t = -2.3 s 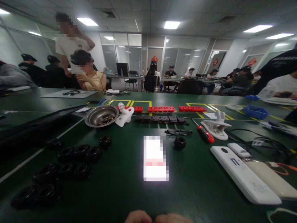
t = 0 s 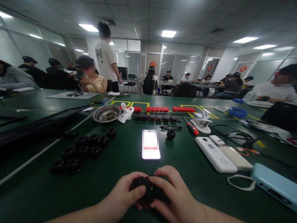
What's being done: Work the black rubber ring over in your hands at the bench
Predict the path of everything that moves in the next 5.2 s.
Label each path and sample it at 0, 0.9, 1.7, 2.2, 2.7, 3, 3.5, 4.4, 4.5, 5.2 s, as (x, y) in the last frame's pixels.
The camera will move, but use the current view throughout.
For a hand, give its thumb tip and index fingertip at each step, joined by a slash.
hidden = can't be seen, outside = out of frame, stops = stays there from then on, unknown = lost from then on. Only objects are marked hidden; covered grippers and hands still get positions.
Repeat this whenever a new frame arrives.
left hand: (146, 187)/(150, 182) (148, 195)/(150, 182) (148, 195)/(151, 182) (148, 197)/(150, 180) (148, 194)/(150, 180) (148, 197)/(152, 180) (150, 198)/(151, 178) (146, 187)/(149, 180) (147, 192)/(149, 180) (147, 194)/(149, 180)
right hand: (153, 205)/(149, 181) (157, 201)/(154, 186) (152, 207)/(153, 187) (154, 202)/(154, 186) (154, 205)/(152, 179) (153, 207)/(154, 185) (153, 197)/(155, 186) (154, 205)/(150, 179) (155, 202)/(154, 181) (154, 199)/(155, 187)

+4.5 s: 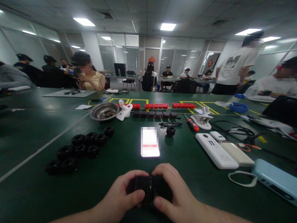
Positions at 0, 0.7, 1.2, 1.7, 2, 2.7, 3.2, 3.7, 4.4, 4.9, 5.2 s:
left hand: (144, 192)/(148, 179) (145, 194)/(148, 178) (145, 191)/(148, 179) (144, 187)/(148, 180) (148, 198)/(149, 179) (149, 196)/(148, 178) (146, 190)/(148, 179) (147, 196)/(150, 184) (146, 194)/(149, 186) (148, 196)/(151, 181) (146, 194)/(150, 186)
right hand: (153, 203)/(152, 181) (152, 200)/(154, 186) (153, 203)/(150, 180) (153, 202)/(149, 181) (151, 201)/(154, 187) (151, 195)/(156, 190) (155, 216)/(155, 189) (150, 222)/(154, 194) outside/(153, 191) (152, 202)/(155, 197) (150, 217)/(152, 191)

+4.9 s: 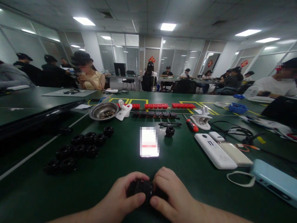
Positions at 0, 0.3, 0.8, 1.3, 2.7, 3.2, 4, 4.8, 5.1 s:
right hand: (150, 202)/(154, 197) (148, 217)/(151, 191) (152, 209)/(155, 200) (154, 206)/(157, 202) (152, 202)/(155, 199) (153, 201)/(153, 194) (150, 203)/(154, 194) (147, 222)/(149, 187) (150, 220)/(152, 185)

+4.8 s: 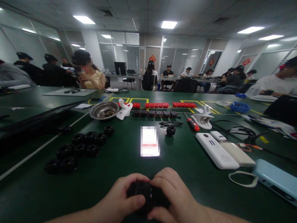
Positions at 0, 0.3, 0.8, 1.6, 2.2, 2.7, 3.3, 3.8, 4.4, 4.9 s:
left hand: (146, 199)/(150, 185) (146, 199)/(149, 184) (145, 192)/(148, 183) (145, 191)/(148, 180) (145, 190)/(148, 182) (144, 193)/(148, 179) (147, 196)/(149, 179) (145, 194)/(148, 180) stops
right hand: outside/(149, 188) (151, 221)/(152, 185) (149, 210)/(148, 185) (150, 204)/(149, 183) (150, 207)/(147, 181) (151, 202)/(150, 187) (150, 203)/(152, 188) (149, 210)/(149, 182) (149, 208)/(147, 182) (150, 205)/(148, 182)

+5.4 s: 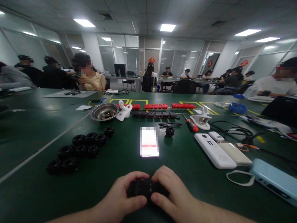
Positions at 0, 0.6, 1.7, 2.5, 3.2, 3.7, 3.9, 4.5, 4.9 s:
left hand: (147, 200)/(148, 179) (146, 199)/(149, 180) (143, 190)/(147, 179) (144, 190)/(148, 180) (145, 194)/(148, 181) (146, 195)/(148, 181) (145, 195)/(148, 178) (143, 199)/(148, 179) (144, 194)/(149, 181)
right hand: (150, 196)/(153, 189) (148, 200)/(153, 190) (148, 204)/(146, 183) (148, 209)/(149, 185) (147, 208)/(151, 185) (147, 208)/(149, 185) (148, 202)/(151, 189) (150, 205)/(150, 186) (152, 204)/(150, 182)

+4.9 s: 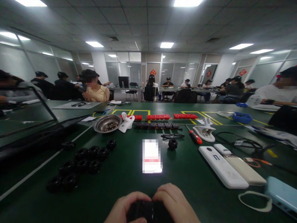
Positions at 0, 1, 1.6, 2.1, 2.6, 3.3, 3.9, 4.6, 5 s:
black rubber ring: (148, 211) (150, 217) (148, 217) (149, 216) (149, 212) stops
left hand: (146, 220)/(152, 203) (145, 222)/(151, 202) (145, 221)/(150, 202) (146, 222)/(151, 199) outside/(150, 198) outside/(151, 201) outside/(152, 200) (146, 222)/(150, 201) outside/(151, 199)
right hand: outside/(153, 204) outside/(150, 203) outside/(150, 209) outside/(153, 209) outside/(157, 214) outside/(157, 215) outside/(157, 216) outside/(153, 209) (155, 222)/(157, 212)

